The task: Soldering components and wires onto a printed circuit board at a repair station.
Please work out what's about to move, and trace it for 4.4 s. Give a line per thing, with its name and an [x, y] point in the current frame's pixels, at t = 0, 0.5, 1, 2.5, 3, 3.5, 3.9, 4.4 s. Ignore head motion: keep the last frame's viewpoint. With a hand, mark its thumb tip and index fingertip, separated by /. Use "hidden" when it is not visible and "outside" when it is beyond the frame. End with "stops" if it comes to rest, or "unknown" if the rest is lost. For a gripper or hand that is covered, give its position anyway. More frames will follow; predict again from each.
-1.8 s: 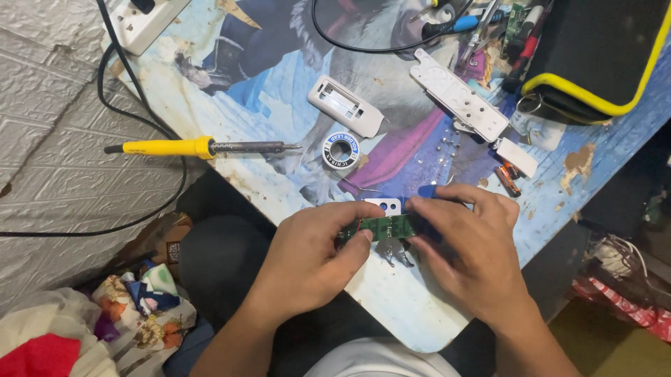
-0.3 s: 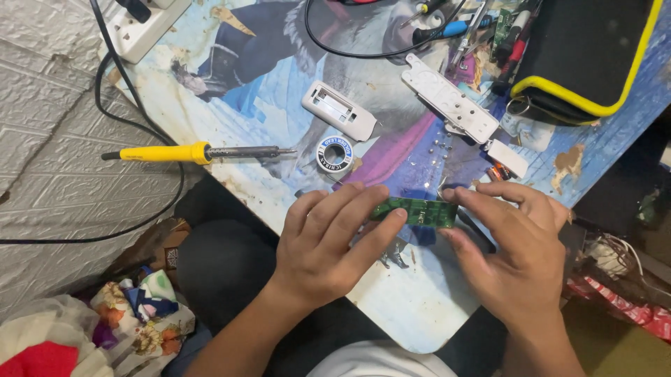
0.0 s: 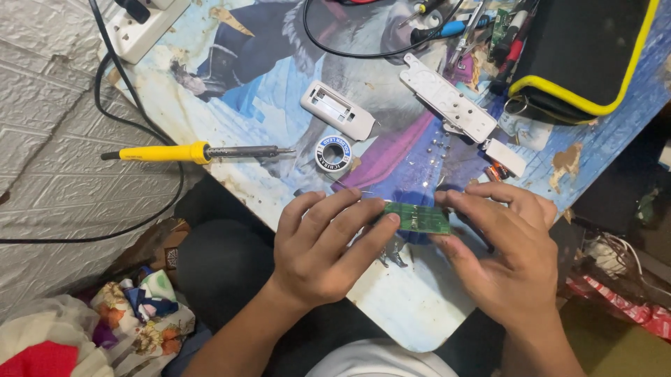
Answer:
left hand: [388, 219]/[393, 220] [383, 227]/[383, 211] [392, 233]/[390, 213] [393, 233]/[404, 227] [402, 238]/[409, 229] [400, 237]/[412, 230] [397, 240]/[402, 237] [398, 240]/[407, 234]
right hand: [435, 236]/[451, 196] [433, 236]/[449, 196] [424, 221]/[429, 217] [411, 237]/[415, 231] [416, 239]/[416, 232] [416, 242]/[419, 233] [411, 240]/[414, 238] [412, 242]/[413, 237]

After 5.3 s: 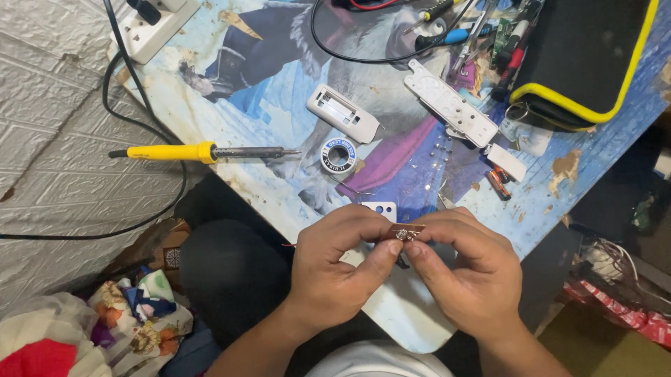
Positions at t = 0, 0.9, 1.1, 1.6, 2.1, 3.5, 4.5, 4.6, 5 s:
green and brown circuit board: [405, 232] [405, 227] [403, 226] [389, 222] [393, 228] [401, 237] [351, 222] stops
left hand: [397, 240]/[409, 234] [398, 237]/[400, 237] [399, 239]/[402, 233] [393, 234]/[396, 223] [396, 238]/[399, 234] [396, 246]/[399, 245] [352, 224]/[355, 228] [354, 224]/[356, 223] [353, 225]/[355, 222]
right hand: [409, 245]/[408, 241] [418, 233]/[419, 239] [418, 232]/[419, 236] [406, 241]/[406, 235] [410, 241]/[408, 235] [410, 245]/[412, 244] [377, 287]/[381, 281] [373, 289]/[376, 282] [368, 296]/[370, 286]

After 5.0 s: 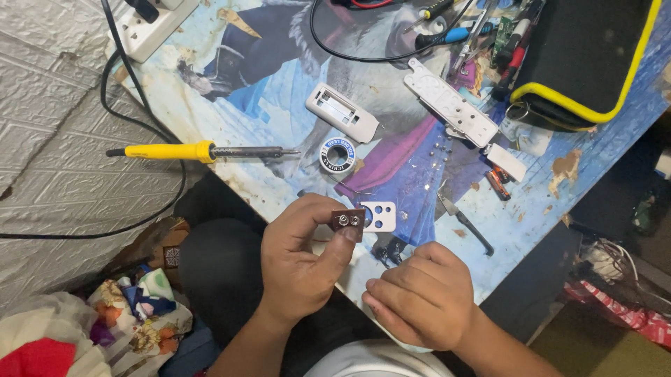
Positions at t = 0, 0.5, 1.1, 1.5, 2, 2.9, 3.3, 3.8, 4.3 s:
green and brown circuit board: [348, 223] [349, 221] [353, 222] [379, 235] [396, 234] [398, 229] [406, 242] [414, 257] [415, 251]
left hand: [351, 226]/[354, 223] [353, 223]/[355, 220] [356, 227]/[361, 233] [382, 244]/[381, 236] [390, 248]/[396, 236] [380, 236]/[378, 232] [385, 239]/[384, 230] [355, 270]/[378, 233] [385, 289]/[384, 240]
right hand: [366, 296]/[369, 287] [366, 293]/[369, 284] [372, 287]/[374, 280] [399, 252]/[402, 228] [409, 240]/[411, 234] [410, 242]/[416, 227] [418, 245]/[414, 230] [423, 290]/[434, 275] [428, 284]/[427, 274]

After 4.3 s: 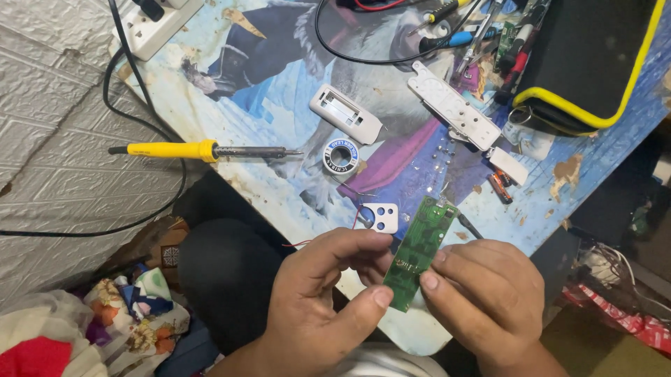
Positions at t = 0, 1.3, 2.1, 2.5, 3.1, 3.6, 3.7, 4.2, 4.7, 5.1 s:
green and brown circuit board: [418, 252] [416, 252] [414, 251] [412, 251] [410, 254] [411, 257] stops
left hand: [388, 290]/[387, 241] [384, 265]/[392, 223] [388, 265]/[395, 217] [383, 264]/[395, 220] [383, 268]/[397, 222] [379, 278]/[395, 228] [380, 277]/[396, 228] [380, 280]/[396, 225] stops
right hand: [430, 285]/[430, 276] [422, 273]/[462, 225] [417, 272]/[455, 222] [418, 272]/[453, 223] [413, 277]/[450, 226] [416, 278]/[454, 225] [417, 279]/[454, 228] [411, 284]/[449, 231] stops

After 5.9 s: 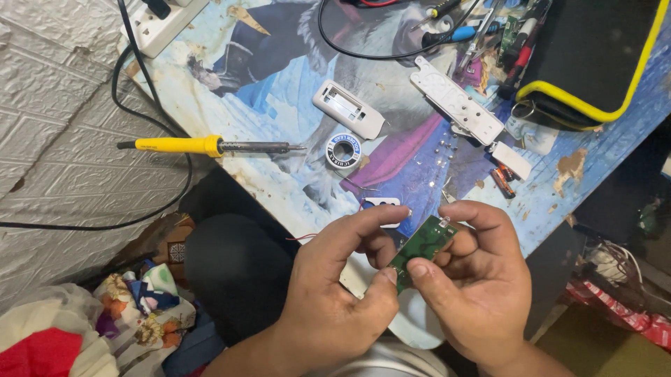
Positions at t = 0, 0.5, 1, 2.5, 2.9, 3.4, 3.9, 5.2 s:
green and brown circuit board: [418, 252] [423, 255] [424, 255] [377, 262] [379, 251] [390, 248] [387, 247] [385, 254]
left hand: [389, 271]/[403, 212] [392, 274]/[395, 204] [399, 272]/[387, 196] [378, 263]/[360, 180] [383, 254]/[367, 176] [393, 250]/[384, 181] [392, 254]/[384, 184] [383, 260]/[360, 199]
right hand: [417, 264]/[445, 214] [422, 263]/[460, 213] [430, 264]/[462, 213] [402, 284]/[402, 259] [406, 283]/[400, 257] [412, 269]/[435, 228] [407, 273]/[436, 230] [404, 279]/[439, 233]

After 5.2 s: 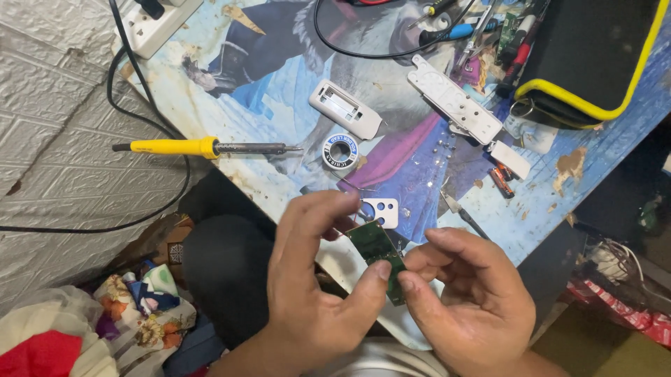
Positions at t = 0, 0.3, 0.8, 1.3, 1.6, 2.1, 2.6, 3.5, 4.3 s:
green and brown circuit board: [382, 257] [385, 260] [405, 248] [417, 235] [415, 240] [417, 231] [420, 229] [422, 236] [417, 238]
left hand: [380, 263]/[355, 201] [364, 255]/[361, 227] [381, 261]/[391, 230] [387, 258]/[392, 234] [390, 254]/[397, 250] [390, 256]/[396, 232] [394, 258]/[400, 232] [397, 263]/[407, 239] [388, 258]/[397, 236]
right hand: [401, 281]/[437, 234] [402, 280]/[437, 234] [433, 238]/[454, 179] [419, 251]/[451, 191] [415, 255]/[455, 192] [411, 250]/[417, 240] [414, 254]/[418, 241] [415, 255]/[422, 244] [456, 308]/[456, 296]

